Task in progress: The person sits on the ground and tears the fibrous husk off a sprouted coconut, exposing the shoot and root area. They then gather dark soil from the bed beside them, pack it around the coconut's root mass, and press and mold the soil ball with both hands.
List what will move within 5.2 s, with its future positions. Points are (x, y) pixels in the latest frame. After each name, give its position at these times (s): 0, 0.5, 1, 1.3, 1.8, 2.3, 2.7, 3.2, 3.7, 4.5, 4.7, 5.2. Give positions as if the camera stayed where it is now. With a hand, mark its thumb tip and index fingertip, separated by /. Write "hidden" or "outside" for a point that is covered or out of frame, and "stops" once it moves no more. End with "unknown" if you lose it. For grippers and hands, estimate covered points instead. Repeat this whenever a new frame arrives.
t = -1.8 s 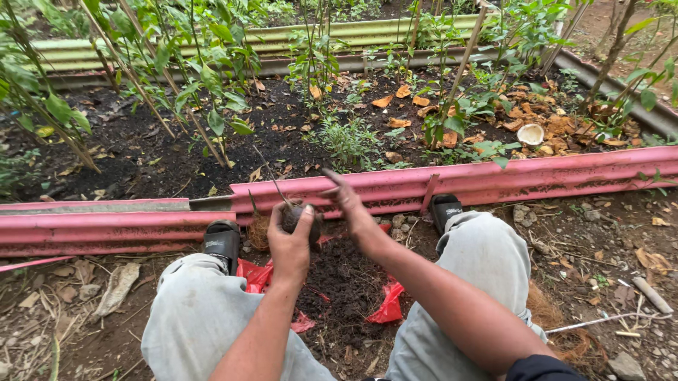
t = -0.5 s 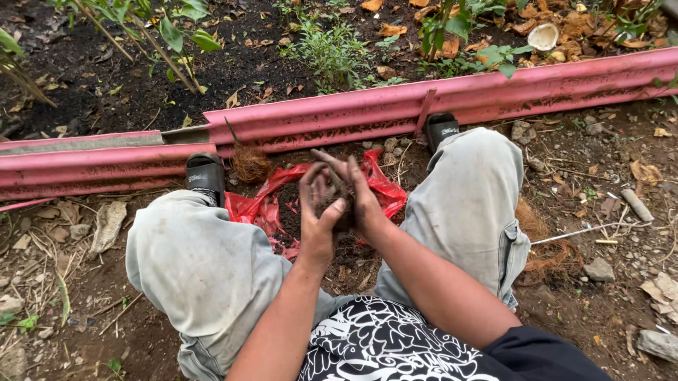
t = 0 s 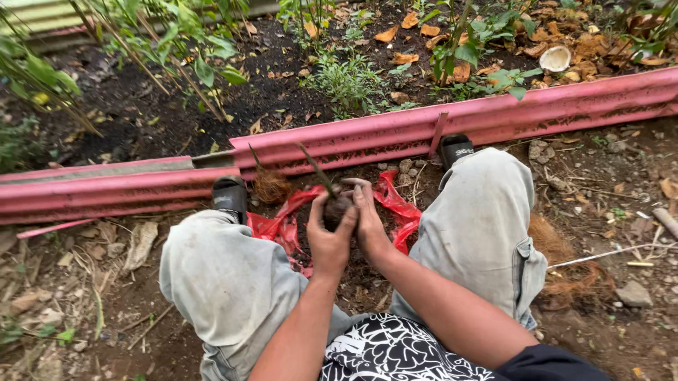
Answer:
soil ball with a green shoot: (337, 212) (350, 225) (343, 215) (336, 221) (344, 219) (338, 223) (342, 226) (336, 221) (336, 230) (337, 237) (345, 230) (331, 234)
left hand: (352, 209)/(339, 193) (344, 211)/(352, 203) (315, 207)/(337, 191) (317, 205)/(343, 196) (350, 221)/(345, 196) (343, 220)/(341, 201) (361, 220)/(351, 208) (332, 210)/(325, 205) (331, 214)/(328, 210) (340, 222)/(341, 214) (343, 221)/(350, 201) (324, 217)/(324, 207)
right hand: (360, 192)/(346, 187) (375, 192)/(345, 184) (344, 202)/(345, 195) (343, 205)/(341, 181) (366, 192)/(340, 188) (346, 202)/(337, 200) (357, 195)/(341, 196) (357, 199)/(343, 183) (360, 211)/(347, 183) (375, 188)/(358, 169) (367, 192)/(355, 174) (362, 198)/(347, 175)

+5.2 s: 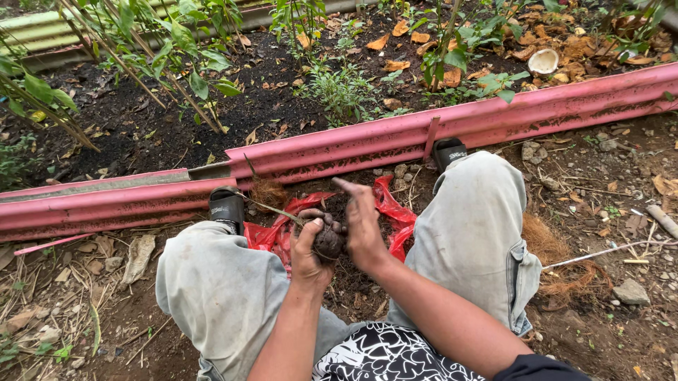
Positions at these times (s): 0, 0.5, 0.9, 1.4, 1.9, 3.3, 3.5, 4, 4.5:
soil ball with a green shoot: (326, 240) (328, 229) (326, 235) (332, 230) (329, 229) (332, 235) (331, 237) (328, 238) (343, 228)
left hand: (319, 223)/(318, 214) (293, 216)/(315, 200) (321, 217)/(323, 213) (325, 216)/(304, 196) (320, 211)/(325, 208) (323, 223)/(333, 199) (322, 222)/(329, 203) (317, 219)/(319, 212) (321, 219)/(348, 209)
right hand: (355, 204)/(339, 182) (339, 206)/(323, 216) (342, 214)/(343, 186) (354, 204)/(321, 205) (340, 210)/(337, 195) (336, 233)/(340, 182) (332, 234)/(334, 182) (371, 195)/(368, 171) (361, 215)/(343, 187)

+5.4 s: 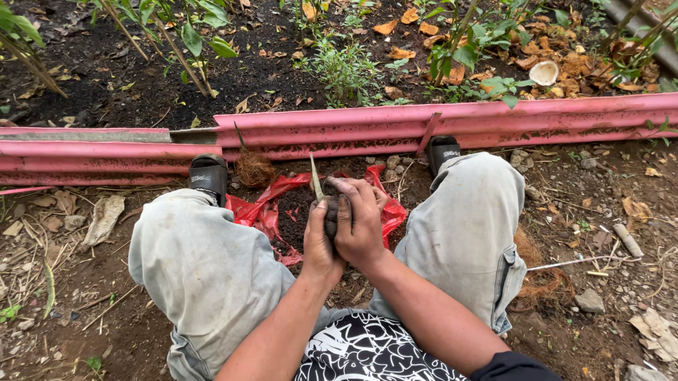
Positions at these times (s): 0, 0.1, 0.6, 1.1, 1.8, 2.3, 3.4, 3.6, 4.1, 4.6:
soil ball with a green shoot: (331, 217) (328, 217) (326, 222) (335, 206) (338, 220) (321, 205) (293, 216) (289, 216) (289, 215) (303, 212)
left hand: (319, 204)/(330, 201) (323, 205)/(330, 199) (306, 208)/(311, 178) (308, 207)/(308, 176) (323, 220)/(290, 175) (329, 208)/(313, 185) (271, 197)/(279, 193) (269, 197)/(279, 193) (266, 198)/(286, 190) (283, 200)/(295, 193)
right hand: (339, 200)/(332, 179) (336, 204)/(330, 182) (340, 199)/(317, 187) (353, 191)/(343, 183) (357, 192)/(315, 204) (360, 190)/(331, 175) (317, 224)/(320, 201) (312, 243)/(314, 216) (313, 241)/(315, 217) (350, 176)/(350, 173)

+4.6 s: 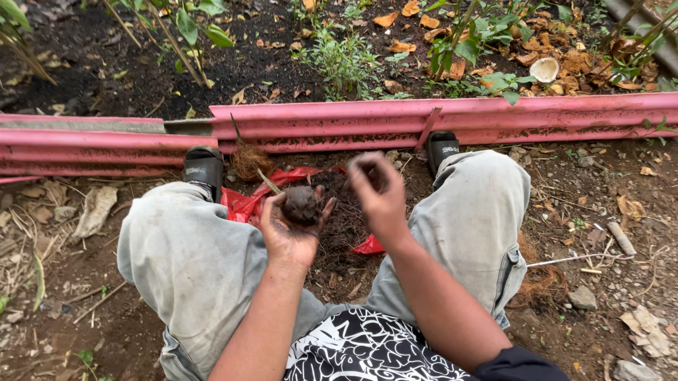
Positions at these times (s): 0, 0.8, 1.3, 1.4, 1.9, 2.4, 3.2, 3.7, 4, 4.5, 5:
soil ball with a green shoot: (301, 206) (303, 203) (305, 204) (305, 204) (298, 195) (315, 197) (315, 197) (322, 200) (318, 201) (318, 203) (298, 207)
handful of dark soil: hidden hidden hidden (337, 220) (342, 158) (353, 177) (351, 190) (363, 181) (370, 177) (379, 170) (368, 163)
left hand: (280, 194)/(293, 187) (290, 197)/(283, 181) (294, 198)/(288, 182) (292, 197)/(285, 180) (283, 191)/(281, 177) (296, 192)/(298, 182) (314, 199)/(311, 179) (327, 211)/(317, 175) (290, 201)/(309, 182) (311, 199)/(282, 164) (275, 187)/(296, 181)
right hand: (349, 170)/(350, 168) (344, 255)/(327, 229) (338, 254)/(322, 239) (332, 243)/(320, 228) (333, 156)/(332, 149) (339, 187)/(337, 172) (338, 193)/(329, 163) (328, 196)/(317, 176) (318, 221)/(315, 179) (385, 144)/(376, 137) (364, 159)/(368, 137)

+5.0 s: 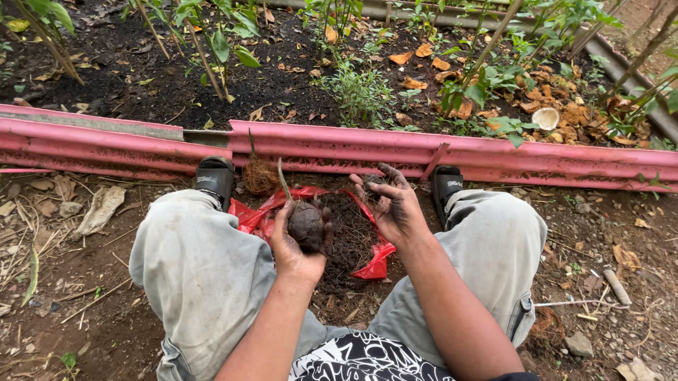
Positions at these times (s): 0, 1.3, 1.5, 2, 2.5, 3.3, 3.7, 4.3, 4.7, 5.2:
soil ball with a green shoot: (306, 225) (310, 216) (310, 215) (313, 214) (312, 219) (342, 234) (341, 228) (342, 222) (326, 228) (333, 231)
handful of dark soil: (377, 189) (339, 201) (334, 204) (342, 204) hidden hidden hidden hidden hidden hidden
left hand: (286, 204)/(306, 200) (302, 208)/(282, 185) (316, 210)/(287, 184) (290, 208)/(291, 192) (301, 208)/(302, 201) (348, 236)/(350, 224) (352, 260)/(325, 192) (313, 219)/(304, 180) (299, 209)/(325, 205) (329, 221)/(334, 218)
right hand: (373, 185)/(378, 165) (335, 212)/(341, 198) (332, 214)/(337, 200) (339, 216)/(342, 199) (341, 200)/(338, 189) (364, 201)/(331, 191) (370, 192)/(338, 199) (366, 193)/(344, 195) (347, 203)/(343, 187) (343, 212)/(347, 181)

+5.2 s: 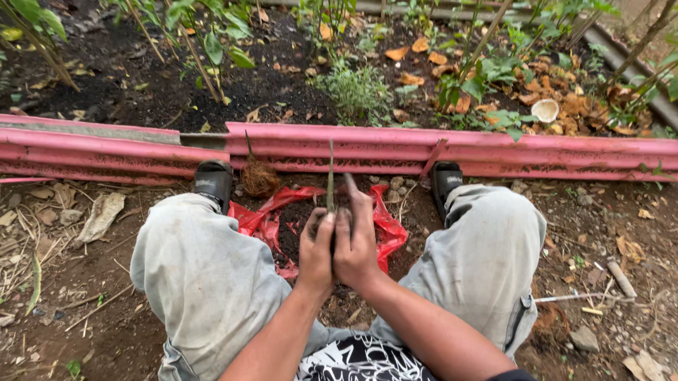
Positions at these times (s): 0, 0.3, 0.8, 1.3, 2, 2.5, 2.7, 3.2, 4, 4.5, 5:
soil ball with a green shoot: (332, 231) (335, 228) (329, 226) (332, 234) (330, 240) (323, 229) (323, 235) (313, 229) (318, 230) (322, 236) (316, 217)
left hand: (328, 220)/(332, 217) (311, 222)/(311, 191) (325, 210)/(336, 208) (343, 223)/(343, 224) (295, 220)/(284, 188) (309, 212)/(319, 198) (314, 215)/(315, 209) (286, 211)/(295, 205) (298, 216)/(320, 194) (290, 225)/(286, 188) (328, 213)/(314, 198)
right hand: (341, 211)/(344, 180) (334, 215)/(330, 213) (336, 214)/(350, 191) (351, 225)/(355, 189) (361, 207)/(317, 209) (338, 216)/(333, 193) (358, 201)/(352, 175) (347, 234)/(341, 186) (324, 227)/(333, 180) (317, 221)/(307, 222) (348, 203)/(326, 185)

